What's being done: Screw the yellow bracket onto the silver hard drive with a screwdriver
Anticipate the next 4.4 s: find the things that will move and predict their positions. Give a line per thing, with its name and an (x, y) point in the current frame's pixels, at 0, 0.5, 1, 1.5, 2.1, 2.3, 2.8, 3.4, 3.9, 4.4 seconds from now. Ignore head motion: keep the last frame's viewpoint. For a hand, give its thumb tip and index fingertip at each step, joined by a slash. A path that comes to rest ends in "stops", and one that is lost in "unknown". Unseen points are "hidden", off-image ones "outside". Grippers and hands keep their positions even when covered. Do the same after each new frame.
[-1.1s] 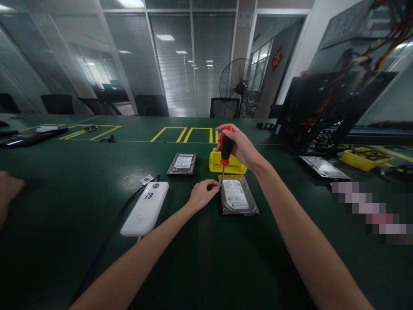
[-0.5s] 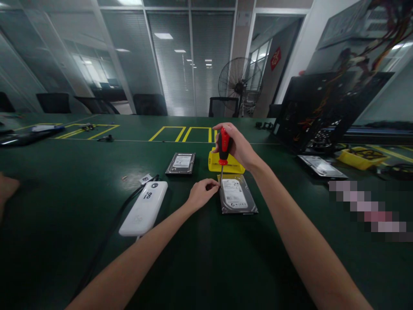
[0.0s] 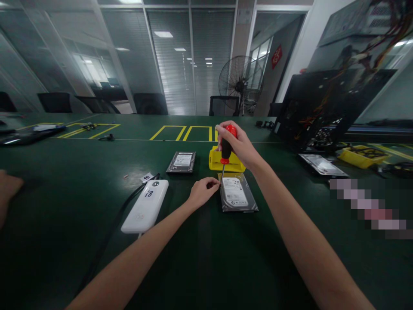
red and black screwdriver: (226, 153) (224, 155) (226, 154) (223, 154) (226, 151) (226, 152) (225, 153) (226, 151) (228, 151) (286, 150)
right hand: (221, 128)/(220, 131) (218, 131)/(224, 135) (219, 129)/(221, 134) (219, 130)/(220, 136) (222, 126)/(219, 134) (224, 124)/(220, 134) (222, 127)/(220, 134) (221, 130)/(220, 132) (224, 128)/(223, 130) (308, 136)/(307, 136)

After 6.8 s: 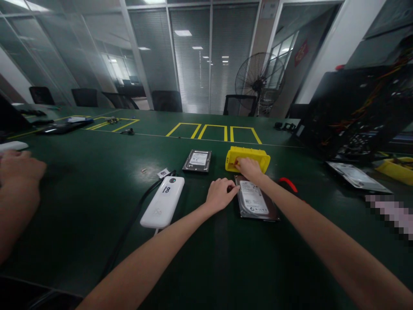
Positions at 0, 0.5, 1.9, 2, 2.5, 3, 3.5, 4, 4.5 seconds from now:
right hand: (235, 164)/(236, 164) (235, 173)/(235, 174) (237, 175)/(234, 177) stops

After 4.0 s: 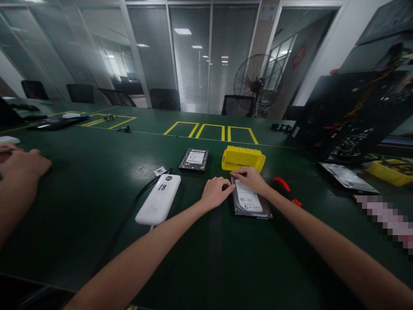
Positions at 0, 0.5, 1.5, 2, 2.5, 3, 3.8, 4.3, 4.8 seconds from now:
red and black screwdriver: (290, 195) (290, 195) (290, 195) (290, 195) (291, 198) (282, 185) (250, 140) stops
left hand: (235, 186)/(230, 191) (234, 185)/(230, 190) (234, 186)/(230, 191) (229, 177)/(228, 178) (230, 173)/(230, 174) (233, 172)/(228, 172) (231, 171)/(228, 172) stops
right hand: (234, 174)/(229, 174) (234, 175)/(229, 174) (234, 175)/(230, 173) (260, 163)/(258, 162) (280, 185)/(279, 180) unknown

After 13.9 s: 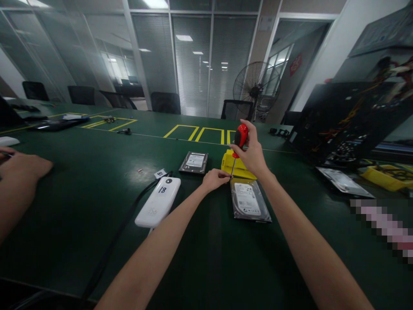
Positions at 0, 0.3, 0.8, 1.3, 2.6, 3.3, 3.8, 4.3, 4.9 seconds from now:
right hand: (232, 146)/(241, 122) (233, 146)/(242, 121) (233, 146)/(242, 123) (233, 145)/(243, 121) (232, 139)/(240, 122) (244, 127)/(240, 118) (242, 128)/(240, 124) (241, 129)/(242, 121) (244, 128)/(239, 121)

